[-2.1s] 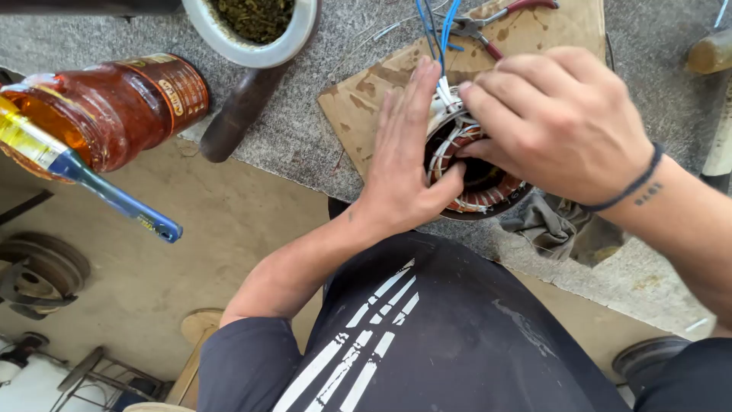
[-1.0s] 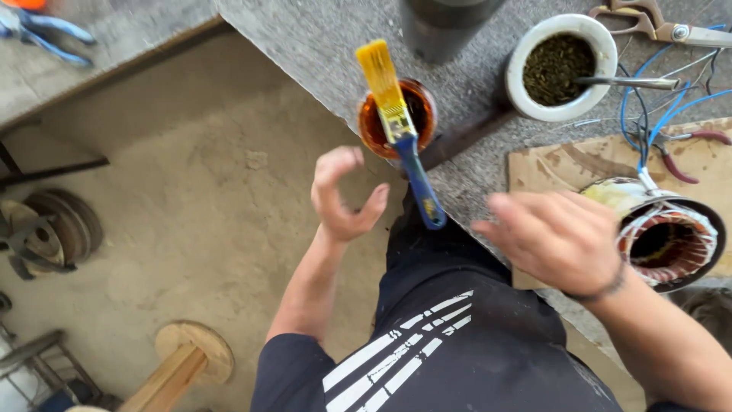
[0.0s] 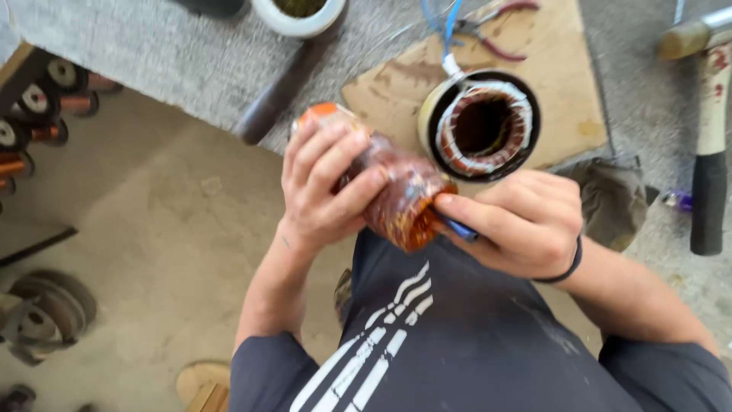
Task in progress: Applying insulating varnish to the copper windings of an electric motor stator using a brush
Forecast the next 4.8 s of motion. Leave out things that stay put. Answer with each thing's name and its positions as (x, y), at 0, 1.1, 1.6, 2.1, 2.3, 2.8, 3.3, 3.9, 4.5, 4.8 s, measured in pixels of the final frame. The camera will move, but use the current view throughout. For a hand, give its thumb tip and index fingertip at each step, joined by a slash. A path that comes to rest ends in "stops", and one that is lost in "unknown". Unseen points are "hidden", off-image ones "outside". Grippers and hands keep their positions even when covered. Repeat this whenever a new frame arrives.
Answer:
amber varnish jar: (375, 177) (391, 137) (338, 132) (313, 144) (312, 143) (308, 138) (309, 137) (311, 133) (309, 133) (318, 132)
blue-handled paintbrush: (448, 221) (571, 146) (542, 139) (524, 154) (539, 125) (533, 160) (507, 140) (505, 155) (535, 117) (487, 173)
left hand: (378, 188)/(384, 175) (395, 150)/(370, 106) (373, 163)/(302, 99) (337, 143)/(286, 116) (339, 144)/(287, 115) (340, 147)/(292, 105) (345, 150)/(296, 99) (351, 153)/(301, 89) (351, 152)/(299, 80) (347, 173)/(293, 97)
right hand: (439, 219)/(442, 202) (601, 162)/(655, 157) (563, 156)/(602, 158) (552, 169)/(589, 162) (553, 142)/(577, 153) (550, 169)/(579, 169) (516, 150)/(538, 151) (495, 183)/(508, 187) (552, 125)/(586, 124) (486, 198)/(505, 194)

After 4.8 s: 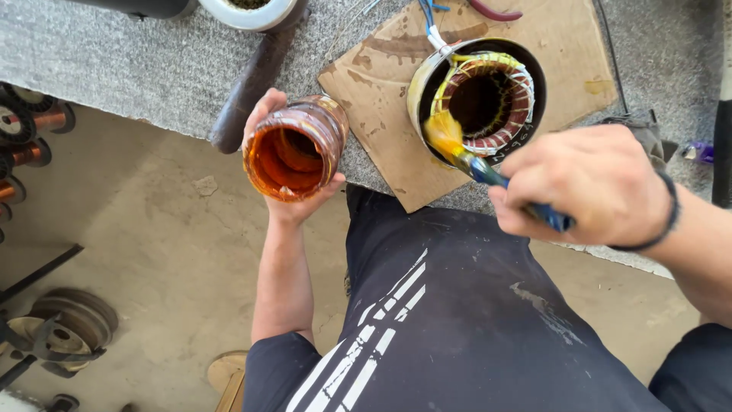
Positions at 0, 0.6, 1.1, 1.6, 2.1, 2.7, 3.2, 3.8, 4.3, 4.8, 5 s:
amber varnish jar: (297, 147) (370, 180) (398, 180) (405, 155) (368, 123) (298, 141) stops
blue-handled paintbrush: (489, 175) (554, 218) (490, 228) (516, 171) (579, 106) (598, 124) (563, 100) (555, 121) (611, 104) (614, 139) (588, 131)
left hand: (336, 184)/(264, 111) (388, 194)/(381, 154) (413, 192)/(412, 186) (421, 163)/(409, 139) (403, 140)/(338, 87) (337, 179)/(253, 104) (339, 178)/(257, 111) (341, 184)/(262, 114) (340, 178)/(261, 108) stops
right hand: (490, 201)/(511, 195) (590, 261)/(621, 235) (481, 227)/(469, 202) (536, 205)/(549, 179) (588, 131)/(625, 113) (587, 146)/(616, 154) (554, 120)/(583, 119) (547, 176)/(564, 152) (626, 126)/(657, 111) (619, 154)/(639, 163) (578, 187)/(617, 174)

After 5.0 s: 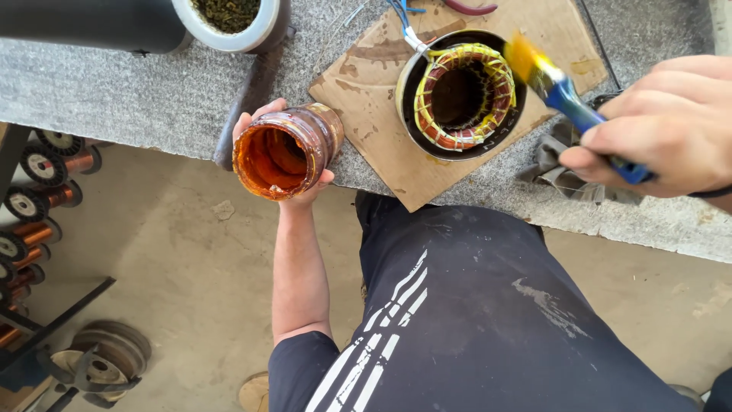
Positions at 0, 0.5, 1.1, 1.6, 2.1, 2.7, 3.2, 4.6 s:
amber varnish jar: (288, 149) (285, 150) (286, 148) (289, 154) (288, 154) (329, 170) (358, 188) (305, 140)
blue-handled paintbrush: (572, 108) (569, 130) (509, 109) (478, 143) (505, 124) (569, 146) (434, 212) (561, 141)
left hand: (329, 182)/(248, 119) (325, 183)/(243, 120) (327, 182)/(244, 120) (332, 184)/(250, 125) (330, 184)/(248, 123) (345, 167)/(300, 137) (361, 190)/(357, 166) (356, 155)/(264, 110)
right hand: (568, 165)/(608, 148) (558, 157)/(590, 150) (504, 111)/(533, 93) (527, 185)/(501, 177) (506, 98)/(517, 106) (658, 145)/(618, 138) (446, 238)/(443, 202) (629, 158)/(624, 133)

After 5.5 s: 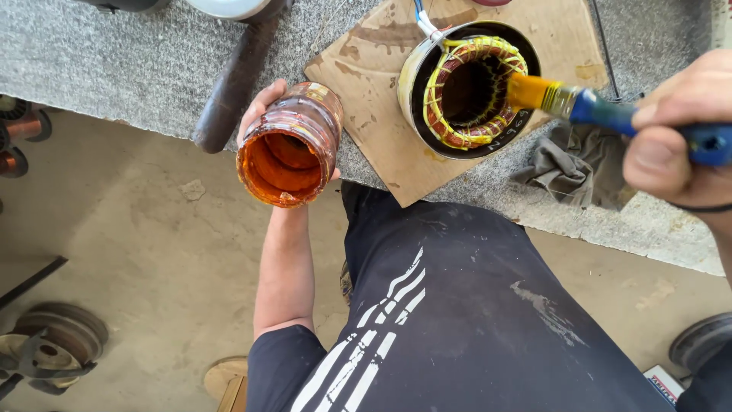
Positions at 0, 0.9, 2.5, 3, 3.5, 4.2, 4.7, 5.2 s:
blue-handled paintbrush: (606, 114) (608, 112) (480, 78) (464, 120) (557, 76) (563, 107) (537, 133) (526, 102)
left hand: (348, 154)/(272, 82) (354, 153)/(274, 76) (338, 145)/(255, 81) (337, 148)/(255, 84) (346, 147)/(263, 75) (351, 144)/(269, 66) (348, 143)/(263, 71) (339, 151)/(246, 87)
right hand: (628, 140)/(638, 123) (616, 145)/(629, 114) (438, 158)/(494, 140) (477, 167)/(490, 163) (611, 49)/(610, 44) (631, 29)/(591, 85) (578, 154)/(557, 138) (519, 108)/(548, 123)

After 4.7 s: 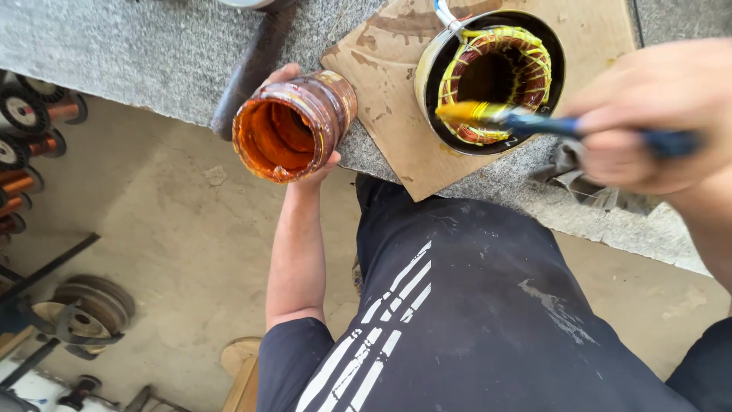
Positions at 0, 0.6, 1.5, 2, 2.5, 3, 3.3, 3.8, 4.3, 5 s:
amber varnish jar: (294, 124) (297, 126) (368, 166) (368, 161) (366, 162) (380, 149) (350, 133) (316, 143) (312, 136) (312, 128)
blue-handled paintbrush: (555, 126) (544, 92) (512, 177) (498, 216) (473, 202) (518, 173) (605, 46) outside (532, 103) (514, 159)
left hand: (359, 133)/(277, 59) (349, 140)/(260, 75) (394, 175)/(336, 130) (380, 178)/(370, 156) (384, 177)/(372, 168) (391, 157)/(390, 128) (370, 145)/(320, 103) (316, 115)/(276, 105) (318, 106)/(268, 97) (308, 125)/(279, 87)
right hand: (598, 148)/(575, 130) (535, 98)/(567, 115) unknown

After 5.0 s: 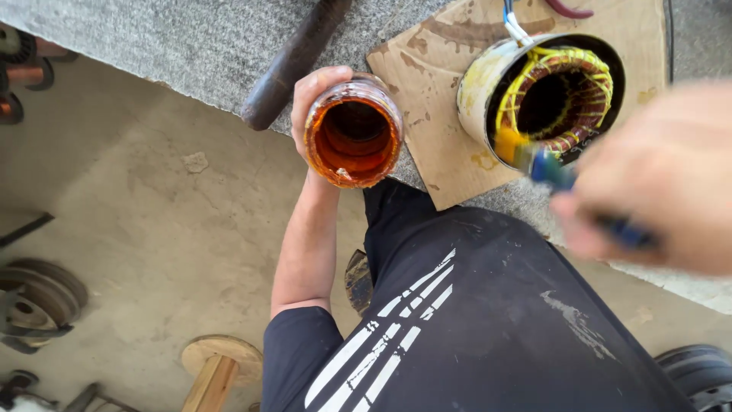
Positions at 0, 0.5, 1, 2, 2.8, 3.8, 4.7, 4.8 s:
amber varnish jar: (355, 129) (349, 128) (349, 129) (347, 131) (347, 127) (337, 125) (341, 125) (343, 122)
blue-handled paintbrush: (563, 181) (544, 40) (542, 77) (547, 177) (556, 195) (657, 163) (615, 155) (648, 165)
left hand: (351, 125)/(326, 81) (387, 171)/(328, 80) (383, 166)/(330, 82) (368, 147)/(328, 80) (377, 160)/(317, 78) (376, 172)/(311, 79) (384, 163)/(333, 76) (385, 161)/(336, 76)
right hand: (557, 204)/(625, 205) (521, 53)/(559, 48) (516, 84)/(574, 99) (574, 238)/(567, 225) (583, 235)/(585, 233) (645, 166)/(660, 180) (626, 171)/(653, 188) (649, 170)/(688, 166)

